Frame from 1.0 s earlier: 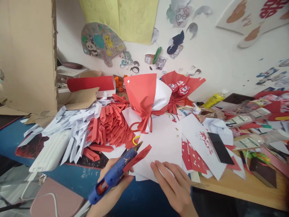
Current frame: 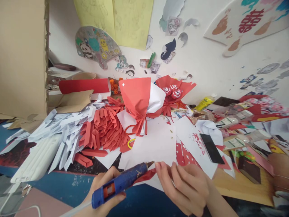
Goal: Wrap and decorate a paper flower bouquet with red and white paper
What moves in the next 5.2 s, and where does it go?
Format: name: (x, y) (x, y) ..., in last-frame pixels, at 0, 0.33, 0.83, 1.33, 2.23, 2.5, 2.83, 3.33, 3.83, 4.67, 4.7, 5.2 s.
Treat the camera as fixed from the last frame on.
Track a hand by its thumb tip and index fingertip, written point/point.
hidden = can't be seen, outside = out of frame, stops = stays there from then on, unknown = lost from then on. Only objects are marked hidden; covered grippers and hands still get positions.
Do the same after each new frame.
blue hot glue gun: (117, 182) (120, 183) (121, 183) (121, 178) (114, 157) stops
tiny white paper star: (156, 162) (157, 163) (157, 164) (161, 158) (144, 92) (145, 93) (143, 95) (141, 96) (149, 102) (142, 90) (142, 90) (143, 83)
right hand: (160, 164)/(155, 169) (159, 163)/(158, 171) (161, 165)/(158, 172) (173, 166)/(163, 166) (145, 93)/(147, 97) (146, 94)/(147, 97) (143, 96)/(144, 98) (142, 97)/(143, 98) (145, 99)/(148, 103) (140, 90)/(144, 96) (139, 90)/(144, 95) (140, 81)/(144, 87)

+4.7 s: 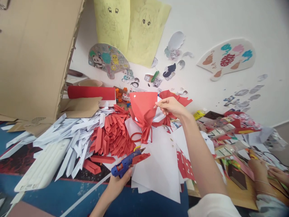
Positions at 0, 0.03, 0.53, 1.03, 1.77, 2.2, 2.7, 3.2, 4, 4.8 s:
blue hot glue gun: (126, 163) (126, 163) (127, 163) (127, 163) (127, 163) (127, 162) (128, 164) (129, 166) (148, 169) (146, 170)
tiny white paper star: (156, 103) (155, 102) (154, 96) (154, 104) (159, 108) (162, 114) (156, 107) (155, 104) (161, 114) (167, 117)
right hand: (154, 103)/(156, 108) (154, 102)/(156, 107) (153, 95)/(154, 100) (152, 103)/(156, 108) (159, 107)/(157, 111) (162, 114)/(161, 118) (156, 108)/(156, 111) (155, 105)/(155, 106) (160, 113)/(161, 115) (169, 123)/(166, 128)

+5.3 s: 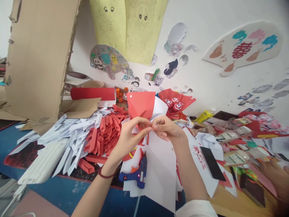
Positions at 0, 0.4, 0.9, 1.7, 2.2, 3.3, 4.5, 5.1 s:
left hand: (152, 129)/(151, 126) (149, 124)/(149, 125) (154, 129)/(155, 128) (146, 113)/(146, 117) (152, 109)/(154, 113) (152, 112)/(152, 112) (149, 105)/(148, 107) (151, 104)/(150, 107)
right hand: (154, 126)/(153, 131) (153, 128)/(152, 132) (156, 128)/(155, 133) (159, 122)/(155, 121) (160, 114)/(157, 110) (159, 118)/(157, 116) (154, 104)/(157, 94) (150, 109)/(155, 94)

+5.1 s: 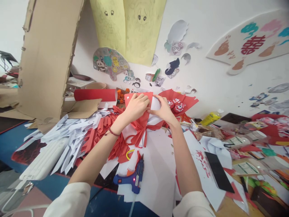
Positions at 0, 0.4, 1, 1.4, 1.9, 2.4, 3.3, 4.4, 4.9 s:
left hand: (149, 105)/(147, 108) (142, 100)/(142, 102) (140, 111)/(141, 114) (144, 121)/(151, 116) (150, 110)/(150, 110) (148, 110)/(148, 113) (146, 122)/(143, 125) (142, 190)/(148, 185) (142, 188)/(147, 185)
right hand: (148, 111)/(154, 95) (148, 110)/(154, 95) (149, 111)/(156, 96) (153, 103)/(154, 96) (151, 106)/(158, 105) (151, 105)/(159, 106) (157, 128)/(154, 128) (151, 169)/(152, 169) (146, 180)/(149, 175)

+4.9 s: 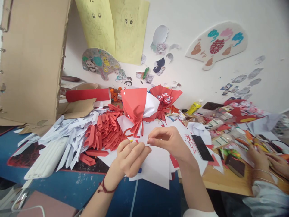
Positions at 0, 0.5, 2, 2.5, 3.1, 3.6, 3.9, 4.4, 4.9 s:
left hand: (145, 150)/(148, 150) (144, 152)/(148, 150) (146, 135)/(146, 139) (140, 131)/(137, 140) (149, 136)/(148, 140) (147, 133)/(146, 137) (146, 133)/(145, 136) (149, 135)/(147, 139) (145, 133)/(146, 132)
right hand: (148, 143)/(149, 143) (152, 137)/(151, 138) (149, 137)/(148, 140) (152, 134)/(152, 135) (152, 137)/(151, 139) (166, 127)/(161, 130) (159, 134)/(160, 125) (154, 137)/(145, 147) (149, 139)/(148, 144)

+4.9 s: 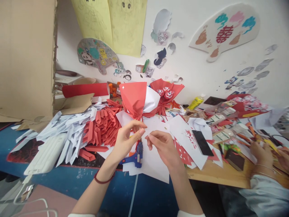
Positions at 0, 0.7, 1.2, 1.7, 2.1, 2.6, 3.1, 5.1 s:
blue hot glue gun: (137, 156) (137, 156) (137, 156) (137, 156) (137, 156) (137, 156) (137, 156) (114, 153)
tiny white paper star: (147, 128) (149, 128) (150, 128) (152, 131) (153, 132) (153, 132) (156, 123) (145, 146)
left hand: (144, 129)/(145, 128) (148, 128)/(147, 131) (147, 129)/(147, 131) (149, 131)/(149, 133) (150, 132)/(150, 135) (151, 132)/(151, 134) (132, 160)/(130, 152) (102, 164)/(114, 165)
right hand: (149, 135)/(147, 140) (155, 128)/(152, 128) (153, 129)/(153, 129) (158, 133)/(155, 131) (157, 134)/(156, 133) (157, 134)/(155, 134) (160, 125)/(157, 125) (148, 148)/(147, 148)

